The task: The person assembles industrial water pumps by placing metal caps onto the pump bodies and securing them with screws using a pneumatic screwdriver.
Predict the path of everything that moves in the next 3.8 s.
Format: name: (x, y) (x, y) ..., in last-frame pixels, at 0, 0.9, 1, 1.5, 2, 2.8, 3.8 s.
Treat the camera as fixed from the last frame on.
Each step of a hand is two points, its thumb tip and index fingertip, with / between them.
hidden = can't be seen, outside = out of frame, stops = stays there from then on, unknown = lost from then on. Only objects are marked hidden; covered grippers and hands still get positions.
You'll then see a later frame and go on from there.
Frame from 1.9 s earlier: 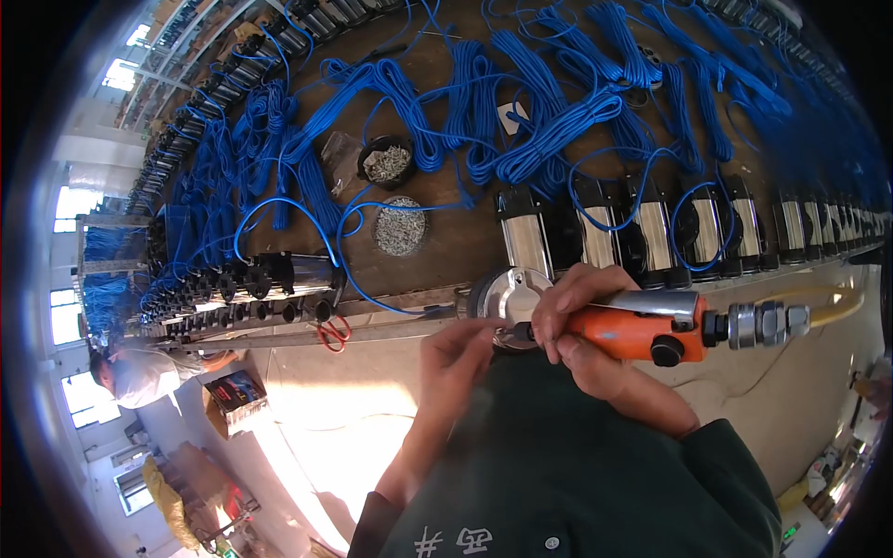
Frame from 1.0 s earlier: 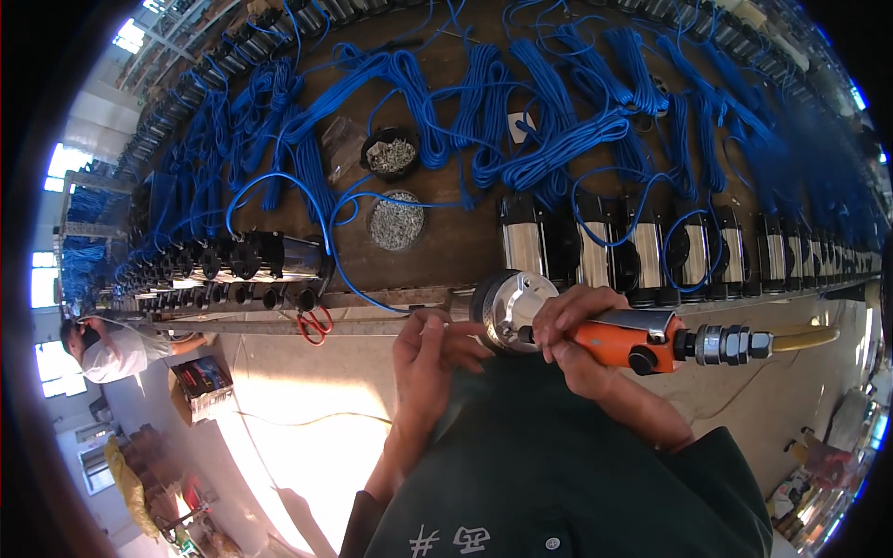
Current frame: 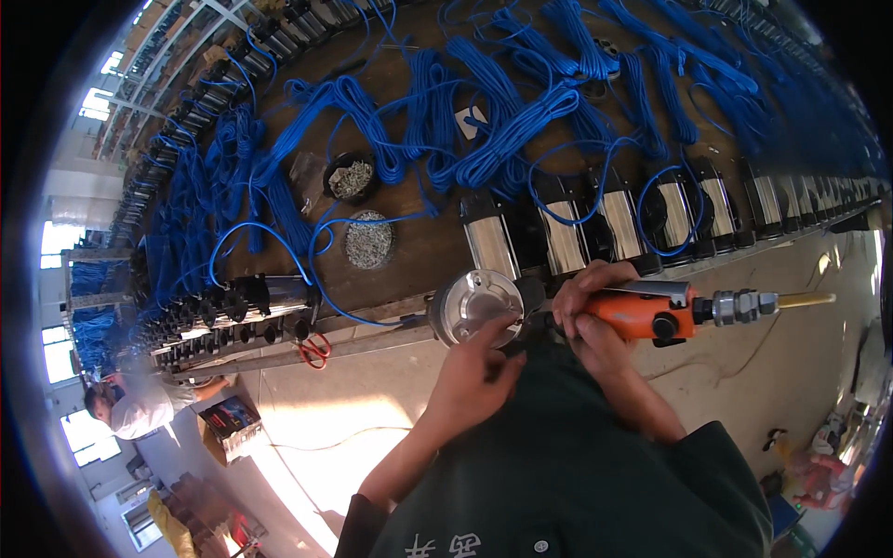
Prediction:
orange pneumatic screwdriver: (642, 312) (639, 318) (696, 275) (664, 212) (657, 220) stops
steel and black water pump: (480, 310) (500, 311) (507, 306) (408, 300) (359, 298) (429, 262) (409, 263)
black bowl of screws: (350, 179) (350, 179) (350, 179) (350, 179) (350, 179) (350, 179) (628, 118)
round metal dish of screws: (368, 240) (368, 240) (368, 240) (368, 240) (368, 240) (368, 240) (401, 376)
left hand: (512, 353)/(509, 318) (512, 334)/(490, 267) (512, 333)/(498, 266) (440, 325)/(400, 272) (409, 392)/(368, 358) (424, 288)/(414, 282) (376, 408)/(372, 400)
right hand: (573, 318)/(588, 284) (577, 316)/(585, 269) (645, 264)/(650, 230) (637, 221)/(631, 224) (416, 257)/(411, 245) (432, 197)/(437, 192) (648, 139)/(654, 159)

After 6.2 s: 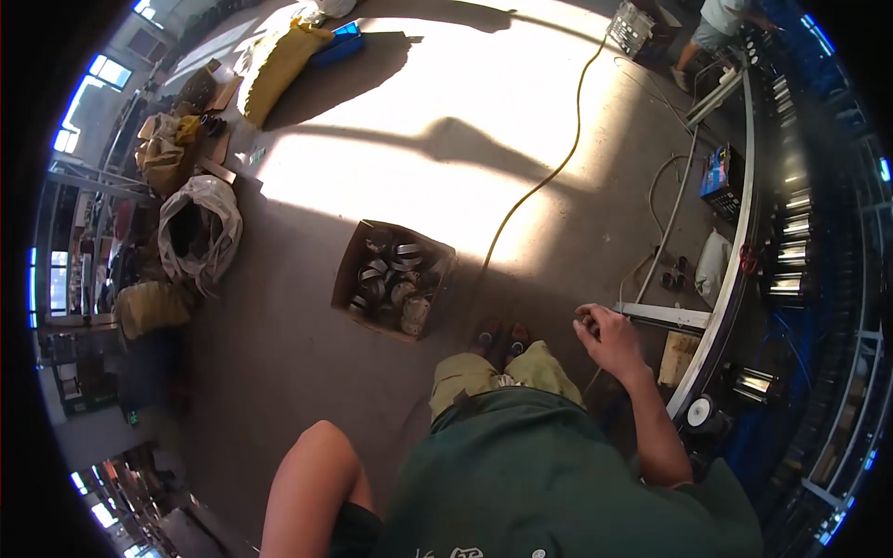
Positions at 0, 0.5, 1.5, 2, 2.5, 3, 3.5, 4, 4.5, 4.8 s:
steel and black water pump: (754, 384) (754, 384) (754, 384) (754, 384) (754, 384) (754, 384) (755, 371) (780, 377) stops
steel and black water pump: (722, 418) (722, 418) (722, 418) (722, 418) (722, 418) (722, 418) (726, 421) (743, 460) (722, 438) (727, 441)
right hand: (582, 324)/(587, 315) (481, 305)/(487, 297) (513, 388)/(514, 390) (514, 404)/(536, 396) (661, 556)/(663, 555) (691, 507)/(695, 510) (712, 405)/(721, 408) (740, 514)/(736, 498) (708, 465)/(705, 461) (706, 474)/(701, 470)

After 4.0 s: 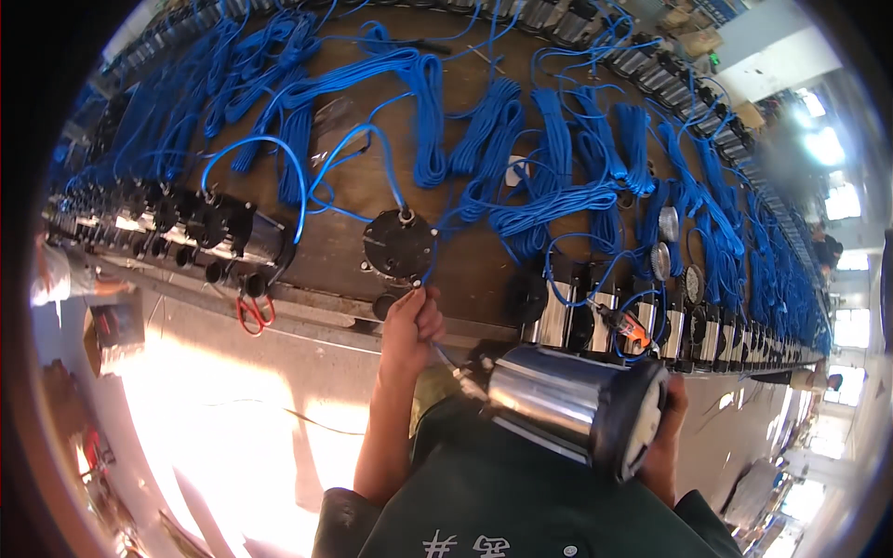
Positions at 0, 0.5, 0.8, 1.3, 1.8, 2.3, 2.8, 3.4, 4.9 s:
steel and black water pump: (565, 405) (525, 370) (529, 369) (519, 368) (541, 371) (538, 372) (537, 372) (544, 369) (546, 370)
black round cover plate: hidden hidden hidden (482, 295) (536, 368) stops
left hand: (421, 291)/(438, 298) (437, 324)/(435, 324) (521, 312)/(506, 297) (464, 275)/(481, 263) (549, 400)/(544, 363) (549, 396)/(540, 349) (549, 393)/(540, 349) (555, 403)/(539, 350) (650, 398)/(650, 394)
right hand: (663, 373)/(631, 366) (565, 354)/(558, 351) (579, 364)/(571, 354) (616, 352)/(612, 344) (599, 351)/(595, 339) (578, 369)/(582, 348) (577, 370)/(579, 350) (574, 374)/(579, 348) (679, 280)/(680, 275)

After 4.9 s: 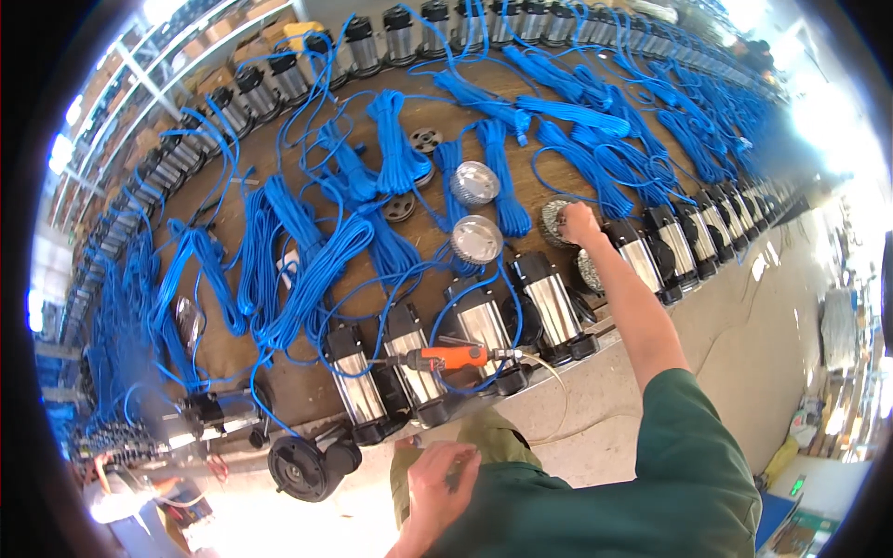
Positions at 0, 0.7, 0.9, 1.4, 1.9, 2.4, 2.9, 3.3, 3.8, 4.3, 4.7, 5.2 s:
orange pneumatic screwdriver: (453, 357) (453, 357) (453, 357) (461, 343) (420, 507) outside (266, 557) (276, 468) (271, 454) (269, 452) (260, 509) (245, 537)
handful of small screws: hidden (500, 360) (442, 427) (377, 474) hidden hidden hidden hidden hidden hidden (294, 495) (298, 517)
left hand: (471, 455)/(468, 450) (469, 352)/(501, 352) (419, 410)/(447, 403) (352, 463)/(368, 440) (309, 498)/(321, 497) (265, 498)/(276, 498) (245, 478)/(254, 479) (265, 433)/(287, 440) (312, 500)/(254, 448) (330, 497)/(270, 455) (281, 488)/(283, 469) (280, 504)/(286, 485)
right hand: (560, 224)/(560, 216) (509, 340)/(507, 331) (462, 377)/(459, 375) (453, 332)/(449, 341) (407, 508)/(398, 445) (286, 546)/(269, 505) (252, 539)/(222, 503) (255, 462)/(237, 430) (257, 455)/(237, 432) (259, 458)/(239, 438) (250, 497)/(225, 475) (245, 532)/(223, 512)

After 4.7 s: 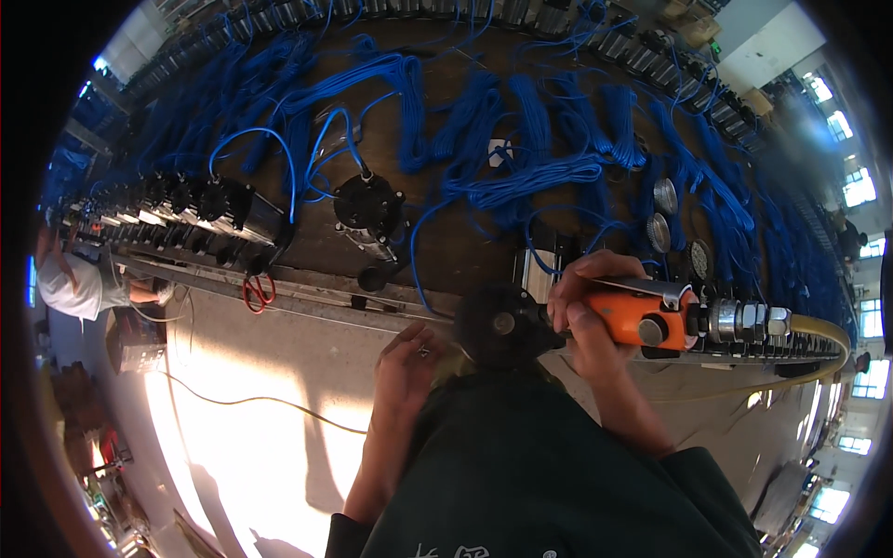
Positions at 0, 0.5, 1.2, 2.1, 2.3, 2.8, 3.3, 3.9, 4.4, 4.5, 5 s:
orange pneumatic screwdriver: (635, 315) (616, 343) (632, 341) (620, 374) (618, 380) (580, 346) (549, 374) (616, 357) (683, 347) (690, 348) (684, 336)
handful of small screws: (423, 353) (456, 377) (455, 380) (464, 393) (463, 397) hidden hidden hidden hidden hidden hidden
left hand: (417, 338)/(424, 318) (447, 351)/(461, 333) (444, 353)/(468, 346) (460, 373)/(478, 351) (460, 375)/(477, 361) (478, 369)/(480, 345) (497, 361)/(491, 342) (430, 350)/(439, 341) (475, 349)/(484, 350) (489, 349)/(494, 346) (477, 321)/(489, 320)
right hand: (568, 307)/(584, 264) (548, 349)/(568, 304) (559, 344)/(577, 301) (542, 378)/(562, 341) (553, 378)/(566, 346) (522, 350)/(529, 321) (499, 371)/(499, 351) (559, 352)/(557, 321) (686, 357)/(642, 308) (688, 355)/(649, 309) (627, 338)/(645, 299)

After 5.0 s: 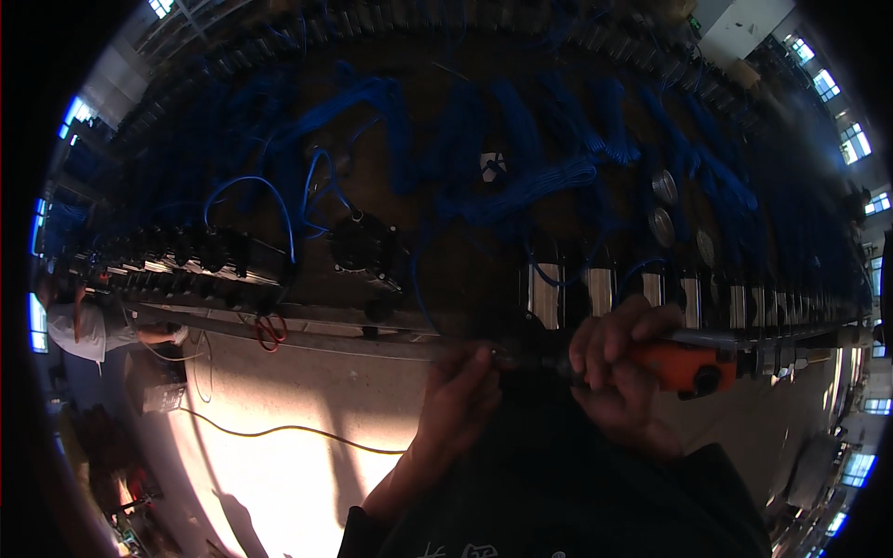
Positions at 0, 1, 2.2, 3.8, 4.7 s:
orange pneumatic screwdriver: (681, 365) (583, 291) (672, 365) (606, 401) (684, 365)
left hand: (480, 352)/(492, 349) (490, 328)/(495, 309) (466, 362)/(482, 365) (522, 386)/(518, 376) (504, 358)/(511, 348)
right hand: (624, 368)/(640, 326) (524, 297)/(531, 263) (596, 375)/(617, 330) (550, 407)/(546, 383) (674, 352)/(646, 330)

